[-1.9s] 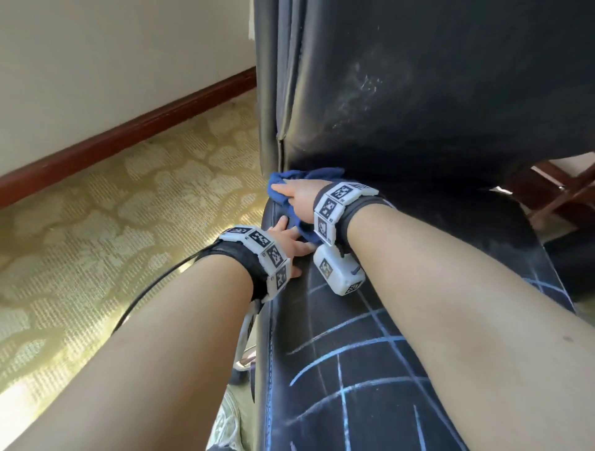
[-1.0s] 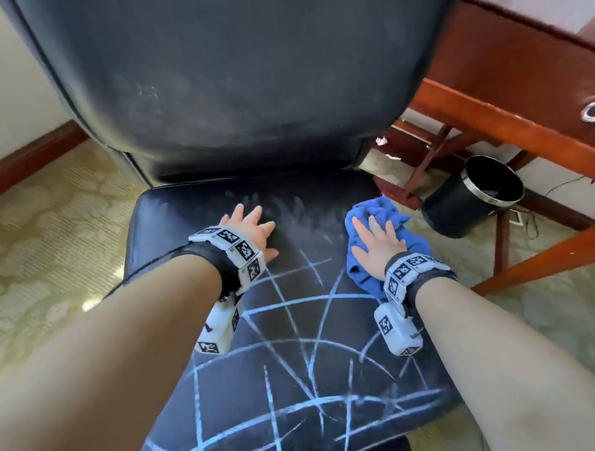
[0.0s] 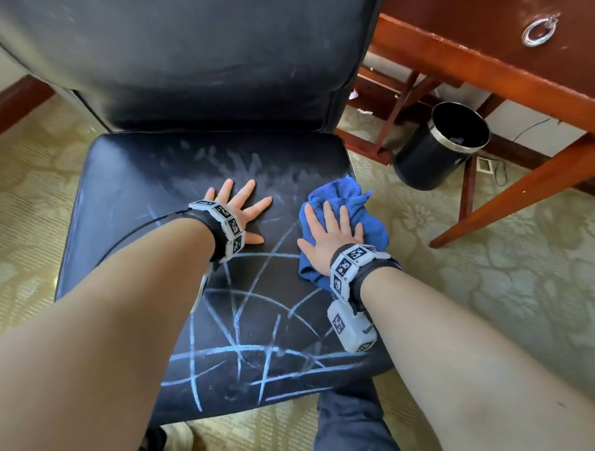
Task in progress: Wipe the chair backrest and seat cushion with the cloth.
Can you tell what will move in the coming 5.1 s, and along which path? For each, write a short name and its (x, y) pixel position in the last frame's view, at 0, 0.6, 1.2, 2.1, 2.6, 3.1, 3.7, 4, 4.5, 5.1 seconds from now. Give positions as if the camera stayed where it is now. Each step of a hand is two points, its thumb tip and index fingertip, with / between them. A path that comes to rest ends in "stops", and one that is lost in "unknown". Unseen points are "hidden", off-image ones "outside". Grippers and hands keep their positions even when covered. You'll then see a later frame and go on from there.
blue cloth: (342, 223) (355, 246) (354, 244) (357, 260) (355, 275) (359, 284) (365, 260) (377, 265) (357, 241) (414, 251)
black leather swivel chair: (221, 246) (233, 238) (235, 241) (238, 239) (240, 240) (240, 242) (226, 237) (227, 234) (220, 234) (234, 247)
left hand: (264, 239)/(269, 195) (309, 275)/(300, 217) (305, 282)/(300, 220) (306, 281)/(302, 221) (312, 273)/(302, 216) (320, 259)/(301, 206) (327, 233)/(293, 190) (326, 220)/(288, 183) (325, 218)/(288, 181) (350, 291)/(342, 227)
right hand: (299, 239)/(306, 207) (351, 232)/(365, 206) (350, 230)/(366, 207) (350, 247)/(366, 220) (346, 266)/(360, 233) (352, 272)/(363, 239) (359, 244)/(365, 215) (373, 248)/(375, 220) (350, 227)/(358, 199) (436, 224)/(434, 226)

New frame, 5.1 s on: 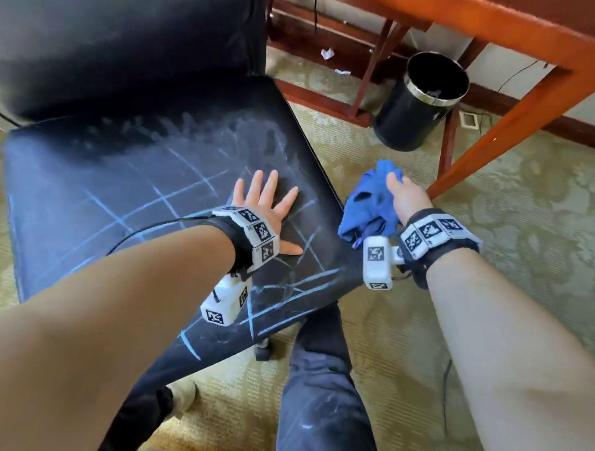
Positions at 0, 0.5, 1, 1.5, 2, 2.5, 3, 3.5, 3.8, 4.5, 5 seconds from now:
blue cloth: (369, 205) (336, 209) (355, 217) (379, 295) (351, 210) (360, 236) (347, 195) (338, 191) (341, 180) (338, 185) (338, 170)
black leather swivel chair: (177, 209) (189, 201) (194, 200) (196, 204) (197, 196) (194, 204) (198, 207) (196, 206) (188, 201) (185, 204) (184, 199)
left hand: (302, 247)/(294, 184) (313, 245)/(294, 179) (315, 242)/(294, 177) (312, 248)/(294, 183) (322, 225)/(293, 167) (305, 225)/(292, 169) (288, 242)/(275, 179) (289, 239)/(274, 177) (287, 241)/(274, 178) (288, 241)/(274, 178) (291, 233)/(273, 173)
right hand: (387, 173)/(389, 178) (329, 201)/(326, 176) (350, 202)/(348, 180) (381, 283)/(373, 259) (353, 212)/(353, 188) (360, 221)/(371, 197) (312, 205)/(321, 174) (309, 203)/(318, 173) (336, 161)/(350, 144) (315, 187)/(333, 162) (333, 150)/(349, 135)

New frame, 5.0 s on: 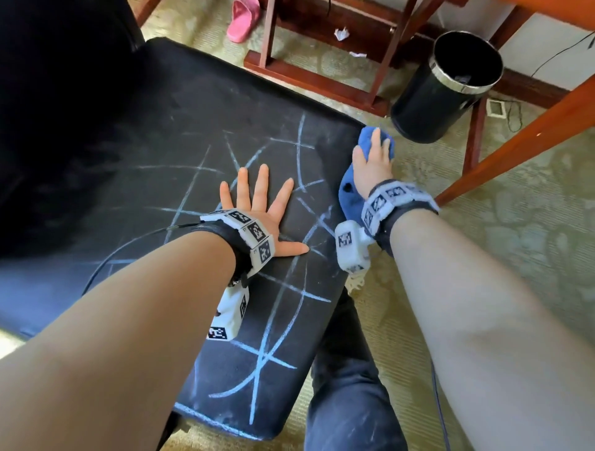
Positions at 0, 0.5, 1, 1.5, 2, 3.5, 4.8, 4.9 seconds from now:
blue cloth: (361, 172) (353, 185) (350, 212) (344, 235) (344, 244) (337, 224) (367, 239) (371, 242)
black leather swivel chair: (186, 209) (187, 210) (185, 208) (192, 202) (194, 199) (187, 202) (179, 193) (181, 193)
left hand: (308, 247)/(287, 177) (311, 242)/(286, 176) (313, 236)/(287, 171) (317, 209)/(280, 154) (316, 202)/(277, 148) (294, 276)/(279, 195) (319, 230)/(275, 164) (322, 221)/(274, 158)
right hand: (357, 149)/(375, 131) (337, 171)/(353, 143) (328, 204)/(346, 174) (328, 216)/(346, 186) (339, 214)/(360, 191) (319, 216)/(330, 183) (364, 213)/(372, 186) (368, 215)/(378, 188)

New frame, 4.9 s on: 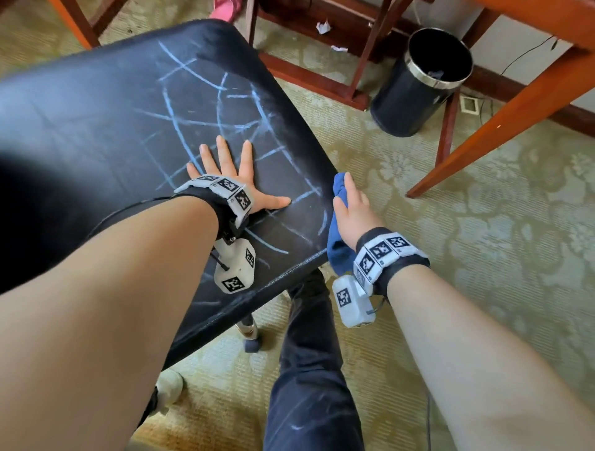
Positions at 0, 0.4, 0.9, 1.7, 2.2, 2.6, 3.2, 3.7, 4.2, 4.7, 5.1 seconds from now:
blue cloth: (339, 223) (341, 194) (330, 188) (338, 209) (349, 213) (341, 204) (338, 196) (342, 194) (343, 194) (327, 212) (336, 198)
left hand: (292, 202)/(247, 142) (292, 183)/(244, 130) (291, 195)/(248, 137) (289, 205)/(250, 145) (288, 200)/(250, 144) (282, 215)/(246, 159) (286, 209)/(245, 154) (286, 209)/(246, 153) (286, 207)/(246, 152) (288, 203)/(246, 149) (288, 200)/(244, 147)
right hand: (336, 197)/(346, 172) (343, 163)/(350, 149) (305, 172)/(304, 145) (326, 183)/(329, 154) (313, 214)/(334, 183) (302, 210)/(323, 176) (300, 210)/(325, 177) (340, 184)/(360, 163) (344, 182)/(367, 162) (295, 228)/(309, 189) (313, 202)/(335, 173)

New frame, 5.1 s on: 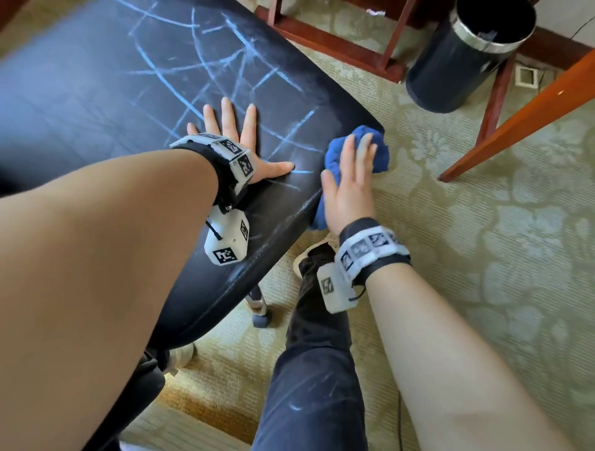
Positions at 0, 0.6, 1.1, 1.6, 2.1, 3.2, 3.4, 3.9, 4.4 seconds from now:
blue cloth: (350, 167) (341, 173) (337, 183) (283, 227) (280, 231) (303, 236) (286, 254) (281, 245) (282, 217)
black leather swivel chair: (158, 126) (164, 123) (175, 139) (164, 142) (159, 146) (160, 153) (149, 152) (149, 162) (150, 160)
left hand: (295, 166)/(251, 107) (296, 159)/(250, 102) (243, 205)/(199, 165) (206, 233)/(189, 195) (205, 236)/(191, 194) (170, 245)/(169, 204) (146, 248)/(152, 202) (214, 246)/(191, 191) (209, 255)/(187, 192)
right hand: (322, 171)/(350, 139) (325, 171)/(351, 140) (318, 182)/(337, 150) (244, 246)/(256, 200) (242, 254)/(265, 218) (270, 229)/(291, 187) (259, 228)/(269, 186) (275, 240)/(300, 197) (267, 209)/(285, 168)

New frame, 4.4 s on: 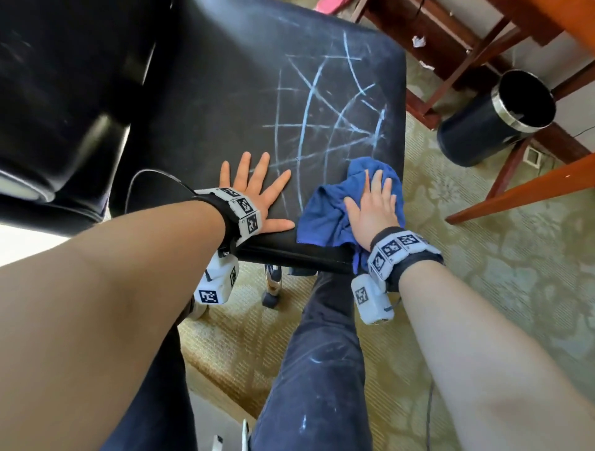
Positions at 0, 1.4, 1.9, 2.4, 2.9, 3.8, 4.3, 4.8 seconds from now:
blue cloth: (353, 209) (329, 208) (331, 205) (331, 190) (317, 197) (347, 211) (343, 201) (329, 196)
black leather swivel chair: (274, 135) (259, 143) stops
left hand: (294, 222)/(287, 168) (249, 237)/(263, 165) (238, 235)/(256, 164) (233, 234)/(255, 163) (230, 232)/(253, 161) (281, 239)/(281, 172) (277, 244)/(279, 173) (279, 244)/(278, 173)
right hand: (346, 199)/(366, 172) (311, 202)/(332, 167) (310, 198)/(333, 163) (309, 179)/(332, 148) (291, 197)/(309, 157) (330, 202)/(353, 171) (328, 198)/(342, 162) (307, 197)/(313, 159)

